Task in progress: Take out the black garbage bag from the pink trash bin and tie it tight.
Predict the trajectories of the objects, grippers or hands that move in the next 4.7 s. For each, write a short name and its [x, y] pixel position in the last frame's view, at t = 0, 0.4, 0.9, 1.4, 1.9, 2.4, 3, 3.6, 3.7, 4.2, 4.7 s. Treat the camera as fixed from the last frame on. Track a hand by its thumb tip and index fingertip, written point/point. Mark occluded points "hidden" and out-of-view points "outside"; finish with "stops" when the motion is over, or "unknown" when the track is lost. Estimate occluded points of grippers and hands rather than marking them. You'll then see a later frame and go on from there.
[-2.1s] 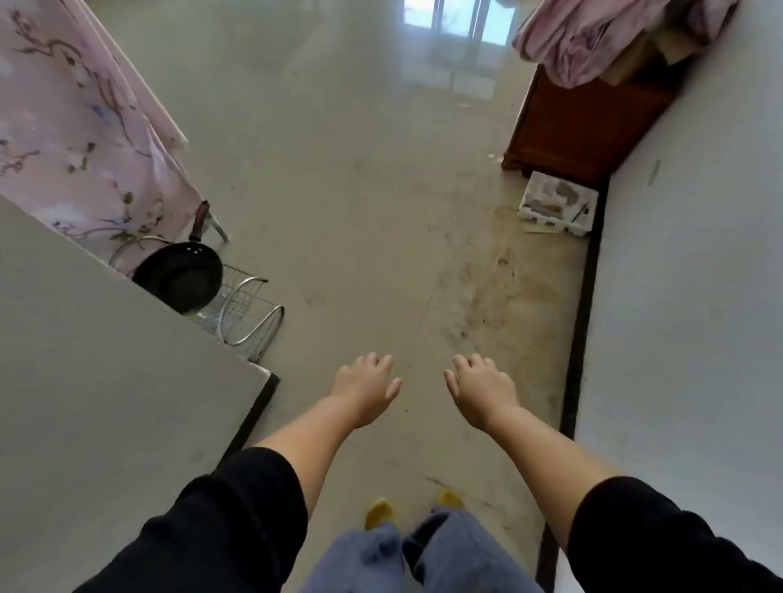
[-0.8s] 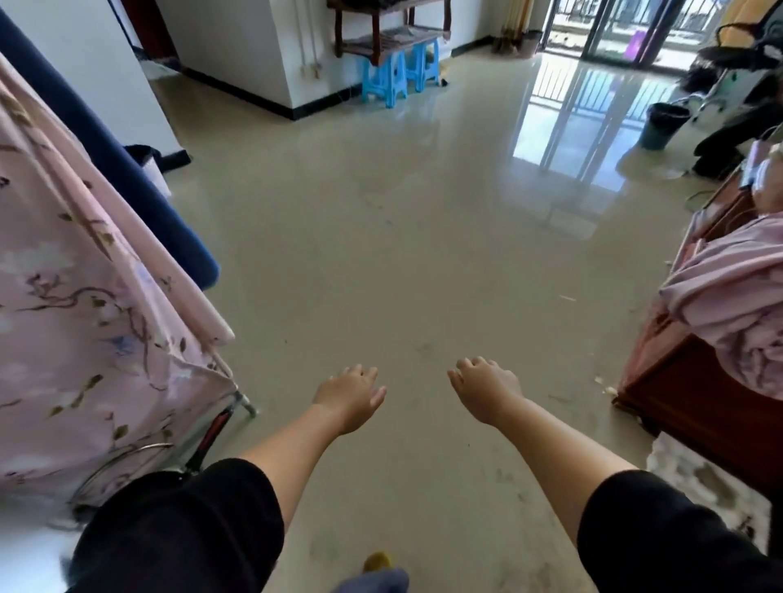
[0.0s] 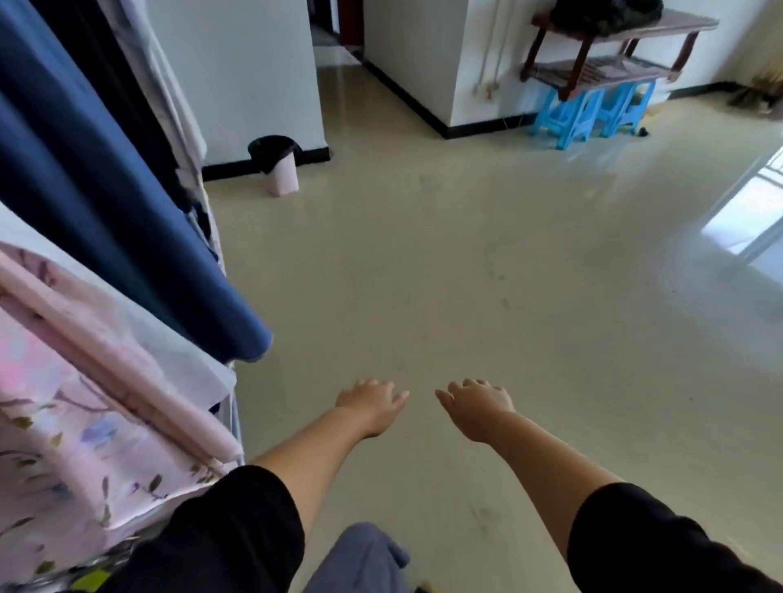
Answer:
left hand: [405, 392]/[388, 393] [362, 271]/[350, 287] [335, 188]/[330, 194] [311, 138]/[305, 147] [278, 105]/[274, 114] [271, 108]/[269, 118] [267, 158]/[270, 167] [259, 163]/[263, 166] [260, 167]/[265, 173] [262, 170]/[262, 168] [263, 149]/[267, 148]
right hand: [442, 393]/[448, 388] [387, 270]/[398, 280] [362, 187]/[366, 188] [335, 133]/[338, 137] [305, 98]/[310, 105] [296, 102]/[300, 108] [292, 149]/[295, 155] [292, 155]/[293, 160] [293, 154]/[294, 161] [301, 152]/[299, 155] [285, 143]/[286, 147]

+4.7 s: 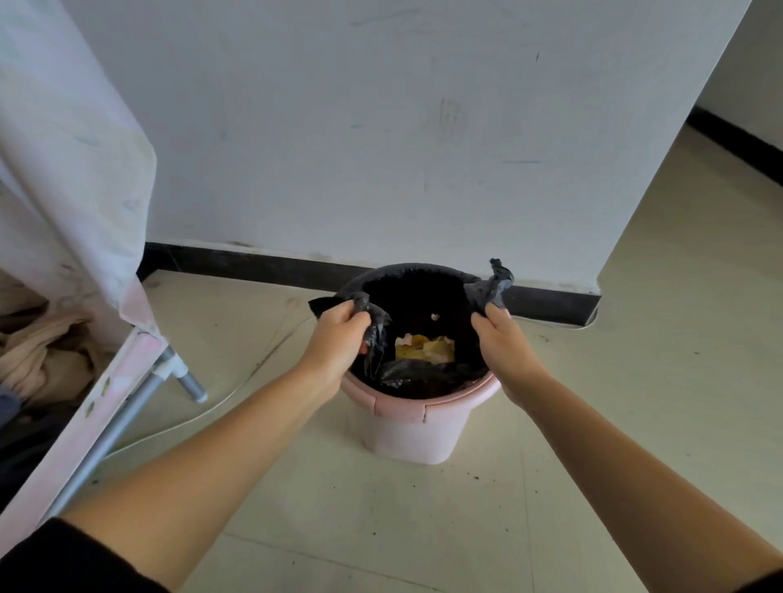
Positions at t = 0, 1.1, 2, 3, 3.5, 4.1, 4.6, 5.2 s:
black garbage bag: [421, 333] [416, 347] [395, 359] [391, 348] [445, 232] [548, 381] [518, 479] [510, 465]
pink trash bin: [417, 413] [417, 413] [400, 415] [392, 427] [392, 363] [398, 318] [407, 319] [407, 319]
left hand: [363, 316]/[382, 317] [402, 324]/[417, 316] [345, 296]/[345, 287] [324, 352]/[332, 365] [333, 333]/[330, 334] [367, 308]/[362, 313] [533, 427]/[519, 362] [493, 430]/[500, 389]
right hand: [472, 313]/[470, 329] [413, 357]/[395, 328] [437, 329]/[439, 338] [431, 285]/[420, 276] [541, 191]/[552, 180] [591, 299]/[572, 289] [518, 412]/[516, 415] [536, 349]/[552, 314]

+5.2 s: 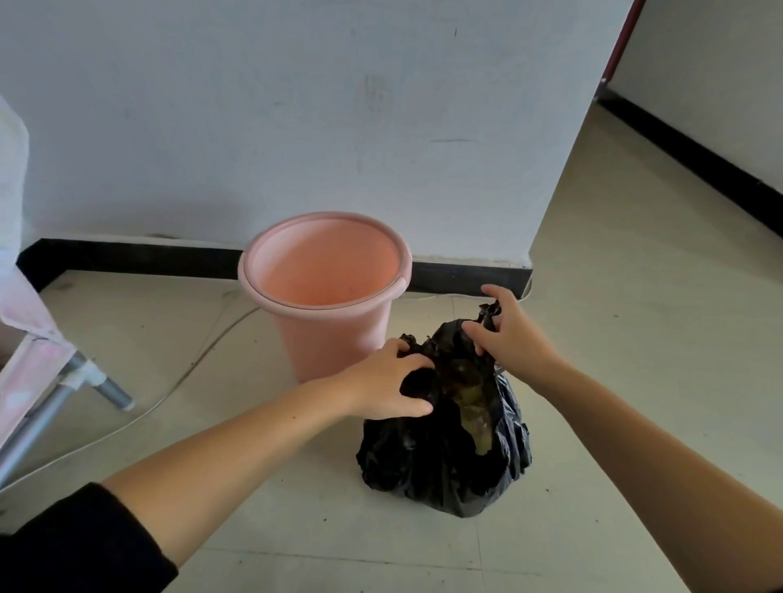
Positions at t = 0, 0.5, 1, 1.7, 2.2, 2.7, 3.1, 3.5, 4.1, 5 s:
black garbage bag: [447, 434] [442, 424] [431, 429] [429, 433] [432, 439] [428, 459] [427, 461] [428, 456] [425, 450] [424, 452]
left hand: [428, 402]/[435, 363] [372, 315]/[412, 302] [431, 296]/[435, 292] [399, 286]/[392, 299] [433, 365]/[441, 365] [430, 366]/[446, 358] [418, 355]/[418, 360] [433, 341]/[439, 353] [334, 388]/[323, 383] [430, 359]/[440, 342]
right hand: [464, 321]/[478, 287] [483, 270]/[490, 287] [416, 318]/[416, 297] [430, 307]/[413, 336] [426, 339]/[437, 376] [448, 360]/[422, 337] [433, 367]/[416, 362] [443, 353]/[408, 323] [507, 385]/[510, 403] [465, 336]/[464, 351]

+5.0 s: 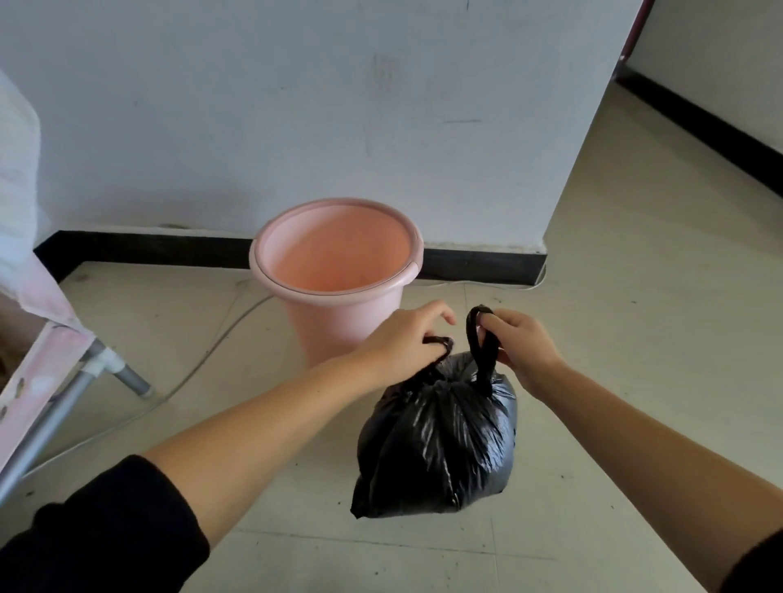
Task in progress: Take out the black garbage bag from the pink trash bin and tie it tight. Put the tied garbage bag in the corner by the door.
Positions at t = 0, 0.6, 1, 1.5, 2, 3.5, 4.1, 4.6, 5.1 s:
black garbage bag: [437, 437] [448, 467] [463, 476] [467, 467] [740, 299] hidden hidden hidden hidden
left hand: [443, 344]/[452, 326] [465, 367]/[472, 380] [454, 387]/[434, 396] [455, 417]/[437, 428] [601, 146]/[547, 218] unknown
right hand: [478, 321]/[477, 335] [441, 379]/[445, 377] [462, 391]/[471, 391] [481, 433]/[489, 433] [680, 202]/[757, 142] unknown

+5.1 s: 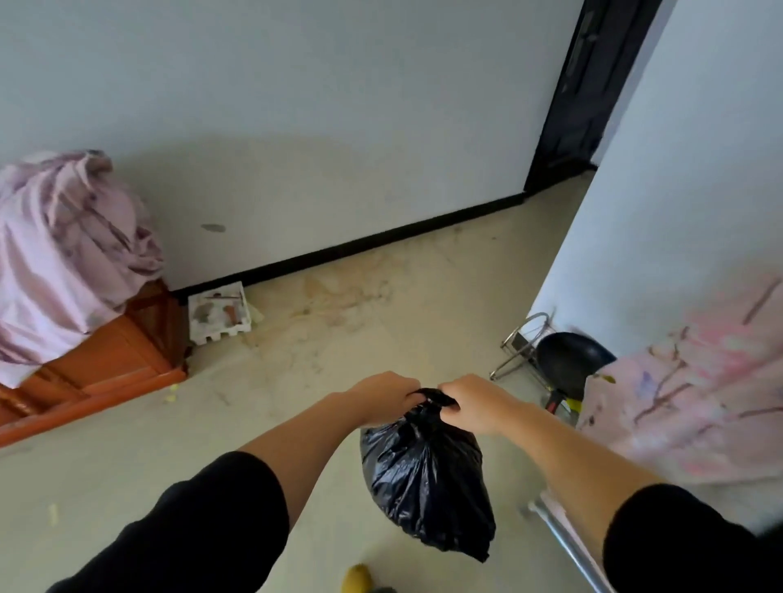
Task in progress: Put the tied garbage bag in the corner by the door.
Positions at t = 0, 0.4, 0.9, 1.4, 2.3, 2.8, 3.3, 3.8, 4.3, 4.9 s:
black garbage bag: [428, 474] [430, 343] [468, 270] [474, 217] [531, 177] [542, 162] [525, 189] [507, 213] stops
left hand: [421, 391]/[407, 404] [429, 266]/[421, 274] [468, 194]/[462, 201] [483, 154]/[479, 160] [542, 117]/[542, 123] [550, 114]/[548, 118] [520, 131]/[517, 133] [512, 131]/[508, 134] [514, 133]/[510, 138] [535, 114]/[532, 116]
right hand: [446, 406]/[455, 410] [446, 276]/[453, 276] [478, 203]/[485, 198] [488, 153]/[494, 160] [545, 120]/[547, 128] [552, 111]/[558, 110] [530, 151]/[536, 150] [516, 185]/[521, 184] [527, 161]/[525, 164] [539, 112]/[535, 113]

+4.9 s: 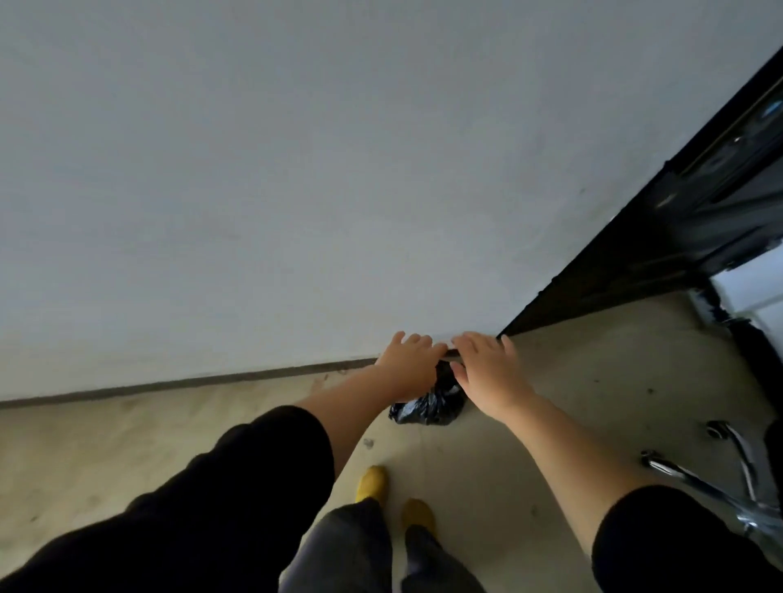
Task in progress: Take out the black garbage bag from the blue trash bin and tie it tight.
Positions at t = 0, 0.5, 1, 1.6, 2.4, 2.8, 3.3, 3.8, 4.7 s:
left hand: [431, 365]/[440, 345] [250, 515]/[241, 479] outside outside outside unknown
right hand: [452, 361]/[451, 339] [318, 449]/[312, 429] outside outside outside outside unknown

